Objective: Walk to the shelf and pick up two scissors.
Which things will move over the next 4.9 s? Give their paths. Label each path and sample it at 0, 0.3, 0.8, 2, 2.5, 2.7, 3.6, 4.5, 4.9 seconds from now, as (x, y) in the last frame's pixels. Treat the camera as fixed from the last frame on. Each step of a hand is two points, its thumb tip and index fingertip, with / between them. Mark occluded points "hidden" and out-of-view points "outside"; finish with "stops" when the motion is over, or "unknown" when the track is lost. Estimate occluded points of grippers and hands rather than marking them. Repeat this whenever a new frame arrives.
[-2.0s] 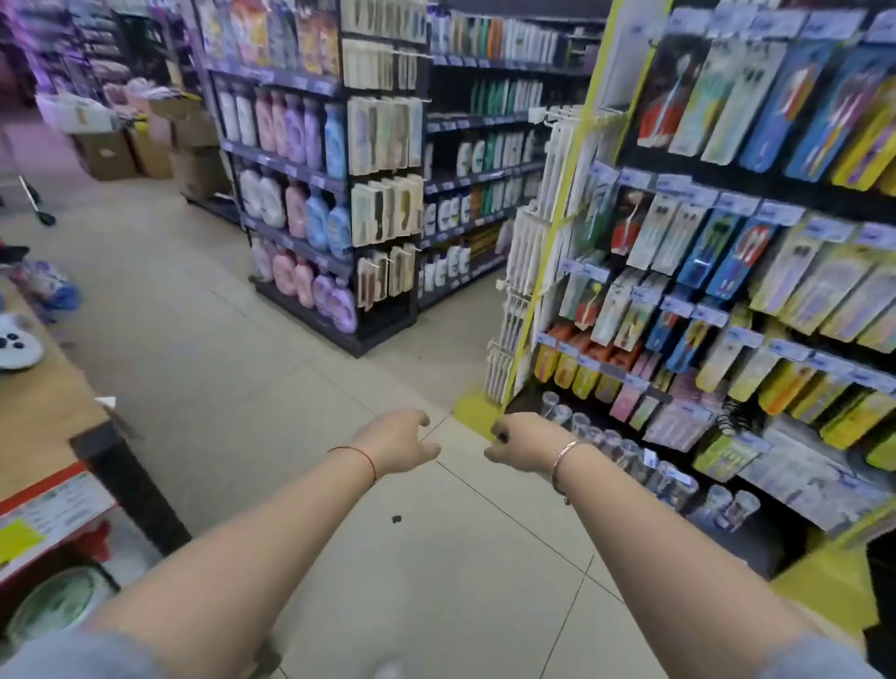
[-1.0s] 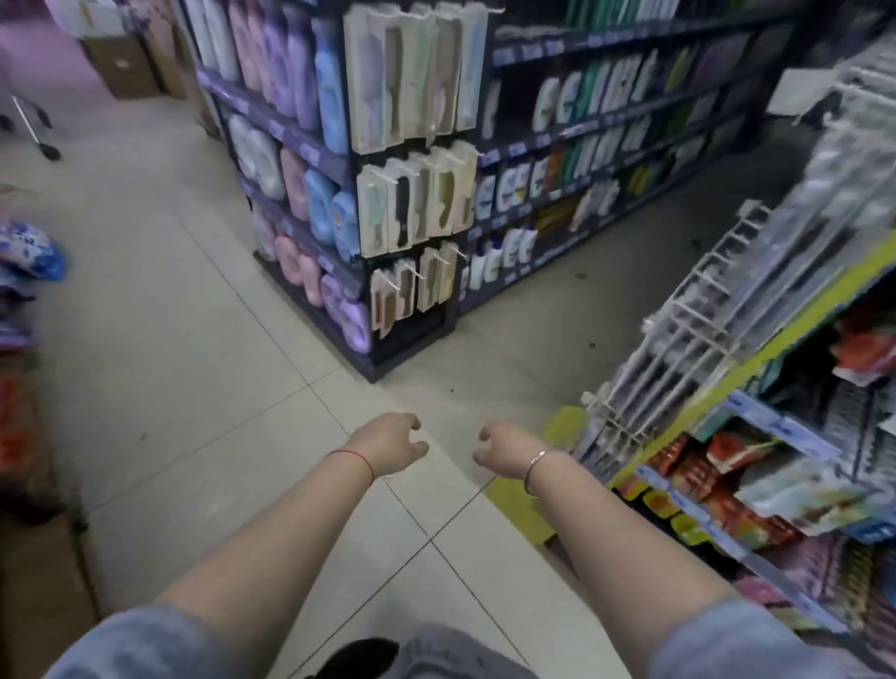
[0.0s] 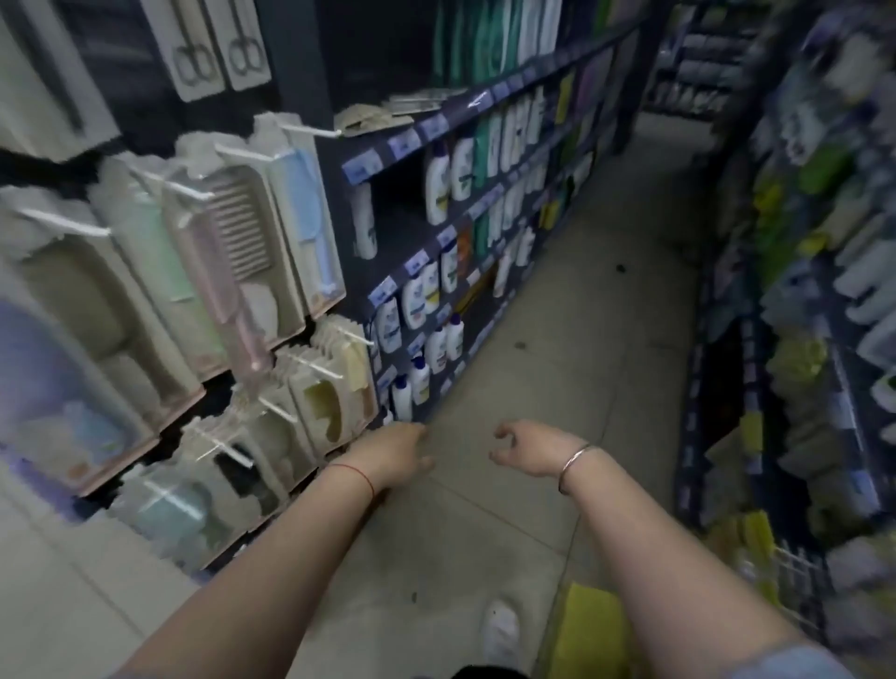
carded small scissors: hidden (373, 135) (373, 135) (373, 135) (380, 140) (376, 139) (370, 82) (436, 105) (416, 114)
carded small scissors: hidden (416, 105) (416, 105) (419, 101) (413, 100) (413, 97) (423, 75) (448, 102) (438, 101)
left hand: (437, 456)/(423, 441) (487, 335)/(474, 335) (488, 191)/(472, 184) (425, 119)/(399, 103) (390, 130)/(388, 108) (387, 128)/(379, 112) (389, 72)/(388, 80) (463, 96)/(455, 87) (440, 107)/(431, 91)
right hand: (490, 455)/(497, 435) (521, 335)/(522, 327) (508, 193)/(500, 188) (427, 100)/(417, 96) (424, 102)/(411, 88) (426, 107)/(410, 89) (432, 92)/(429, 83) (457, 122)/(446, 115) (446, 119)/(441, 111)

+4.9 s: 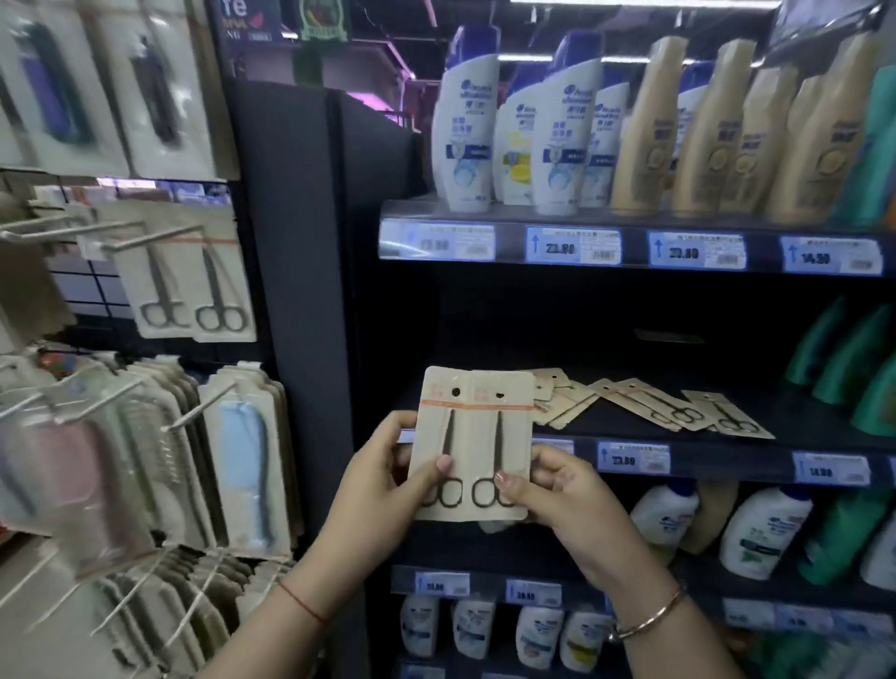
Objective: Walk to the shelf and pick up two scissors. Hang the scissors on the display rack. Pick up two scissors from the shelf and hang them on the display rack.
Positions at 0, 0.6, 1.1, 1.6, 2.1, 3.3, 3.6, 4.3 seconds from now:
carded small scissors: (442, 442) (87, 390) (17, 303) (38, 305) (94, 287) (139, 277) stops
carded small scissors: (497, 445) (186, 376) (59, 310) (75, 307) (155, 292) (196, 277) (198, 267) (198, 267)
left hand: (451, 460)/(444, 433) (77, 407)/(76, 376) outside (22, 321)/(10, 285) (86, 297)/(60, 273) (120, 284)/(112, 270) (115, 317)/(104, 303) (198, 527)/(193, 507)
right hand: (496, 477)/(490, 461) (196, 429)/(215, 395) (81, 361)/(102, 332) (87, 356)/(119, 329) (166, 328)/(174, 310) (203, 314)/(216, 311) (214, 352)/(223, 345) (357, 490)/(369, 473)

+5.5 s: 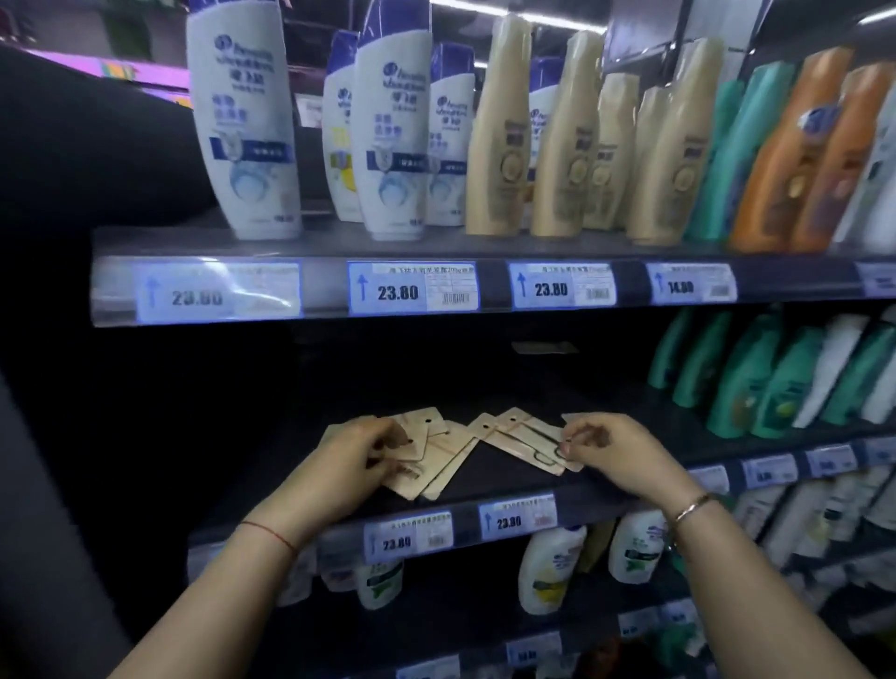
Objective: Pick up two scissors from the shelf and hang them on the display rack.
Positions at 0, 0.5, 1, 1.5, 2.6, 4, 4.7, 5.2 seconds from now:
carded small scissors: (389, 438) (387, 442) (389, 413) (391, 415) hidden outside outside outside
carded small scissors: (543, 437) (539, 434) (546, 423) (524, 438) outside outside outside outside
left hand: (396, 460)/(410, 445) (381, 465)/(383, 421) (376, 444)/(381, 402) (380, 440)/(391, 433) unknown
right hand: (558, 456)/(562, 444) (550, 449)/(559, 430) (550, 443)/(552, 418) (535, 457)/(536, 433) outside outside outside outside

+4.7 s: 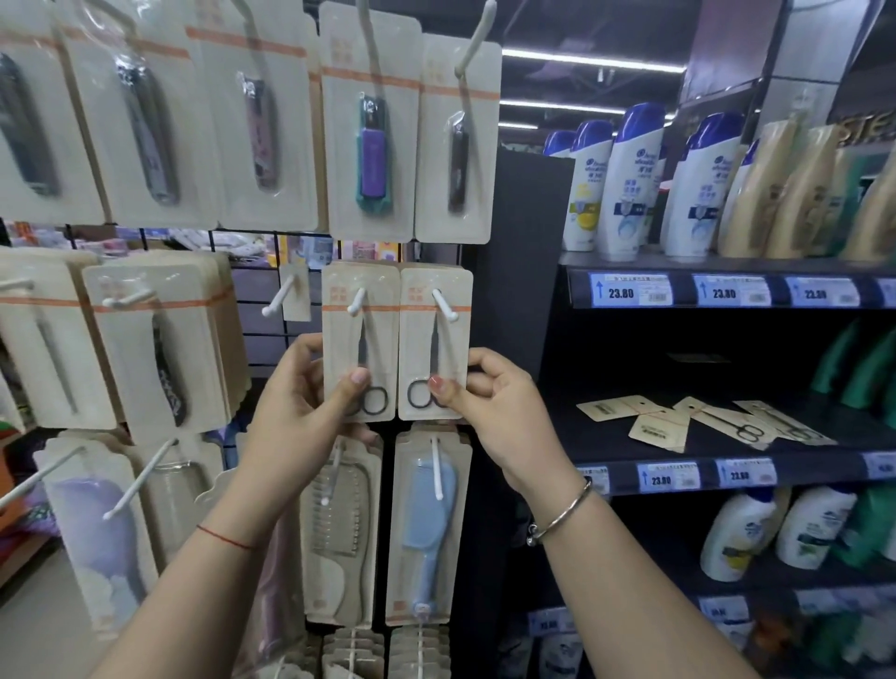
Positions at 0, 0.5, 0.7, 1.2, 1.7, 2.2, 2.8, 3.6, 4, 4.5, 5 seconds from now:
carded small scissors: (659, 428) (659, 428) (659, 428) (659, 428) (659, 428) (659, 428) (666, 421) (676, 406) (684, 387) (730, 414) (670, 472)
carded small scissors: (727, 423) (727, 423) (727, 423) (727, 423) (727, 423) (727, 423) (729, 418) (733, 413) (747, 391) (804, 423) (732, 451)
left hand: (365, 368)/(355, 347) (364, 371)/(359, 354) (361, 398)/(355, 384) (410, 537)/(395, 523) (647, 603)/(631, 588) (700, 485)/(688, 478) (690, 430)/(654, 405) (685, 413)/(673, 412) (681, 403)/(682, 389) (721, 435)/(723, 416) (653, 498)/(641, 475)
right hand: (431, 382)/(436, 369) (434, 380)/(436, 372) (450, 403)/(454, 393) (570, 479)/(560, 463) (782, 505)/(763, 483) (801, 455)/(791, 444) (740, 423)/(743, 420) (737, 421)/(743, 412) (760, 403)/(760, 397) (801, 451)/(800, 441) (720, 491)/(708, 467)

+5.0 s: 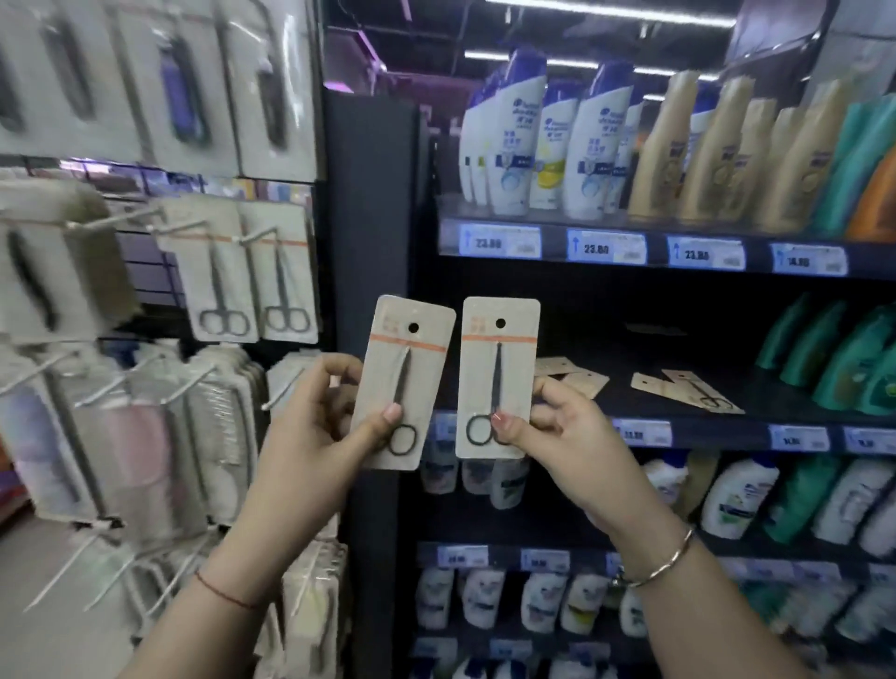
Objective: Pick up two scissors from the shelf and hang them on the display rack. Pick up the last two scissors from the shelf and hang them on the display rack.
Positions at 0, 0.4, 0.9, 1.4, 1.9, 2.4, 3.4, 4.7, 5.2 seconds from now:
carded small scissors: (400, 382) (150, 303) (149, 286) (181, 278) (196, 271) (199, 273) (201, 257) stops
carded small scissors: (497, 378) (290, 319) (235, 299) (262, 286) (272, 277) (274, 276) (273, 252) stops
left hand: (402, 409)/(379, 384) (148, 331)/(121, 298) (146, 306)/(130, 278) (178, 296)/(151, 272) (198, 289)/(171, 266) (196, 290)/(174, 269) (281, 482)/(272, 461) (611, 384)/(589, 368) (603, 390)/(583, 366)
right hand: (494, 416)/(490, 395) (295, 364)/(288, 346) (243, 339)/(240, 324) (262, 321)/(270, 314) (272, 310)/(282, 306) (275, 311)/(282, 305) (394, 457)/(396, 444) (702, 392)/(706, 391) (692, 395)/(705, 382)

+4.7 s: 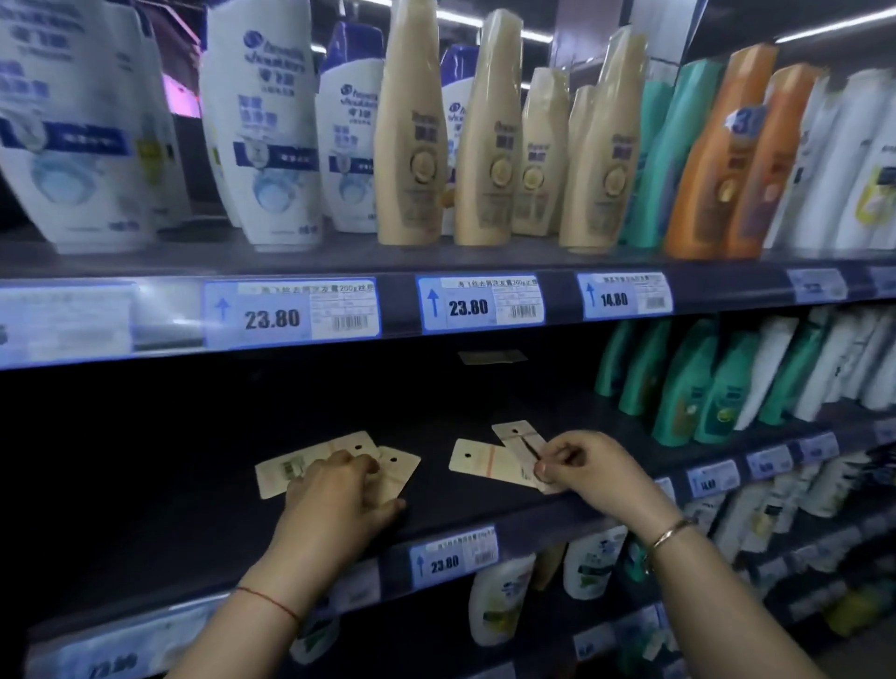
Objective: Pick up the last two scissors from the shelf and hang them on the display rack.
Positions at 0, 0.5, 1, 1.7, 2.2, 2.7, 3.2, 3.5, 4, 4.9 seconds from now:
carded small scissors: (388, 477) (385, 479) (392, 477) (399, 444) (306, 602) hidden hidden hidden hidden hidden
carded small scissors: (532, 454) (533, 454) (530, 443) (530, 431) (495, 598) outside hidden hidden hidden hidden
left hand: (408, 494)/(383, 463) (403, 497)/(381, 454) (395, 502)/(398, 456) (378, 474)/(397, 453) (293, 659)/(289, 654) unknown
right hand: (534, 469)/(539, 466) (526, 468)/(542, 441) (526, 465)/(539, 441) (537, 455)/(544, 432) (503, 653)/(516, 601) outside unknown

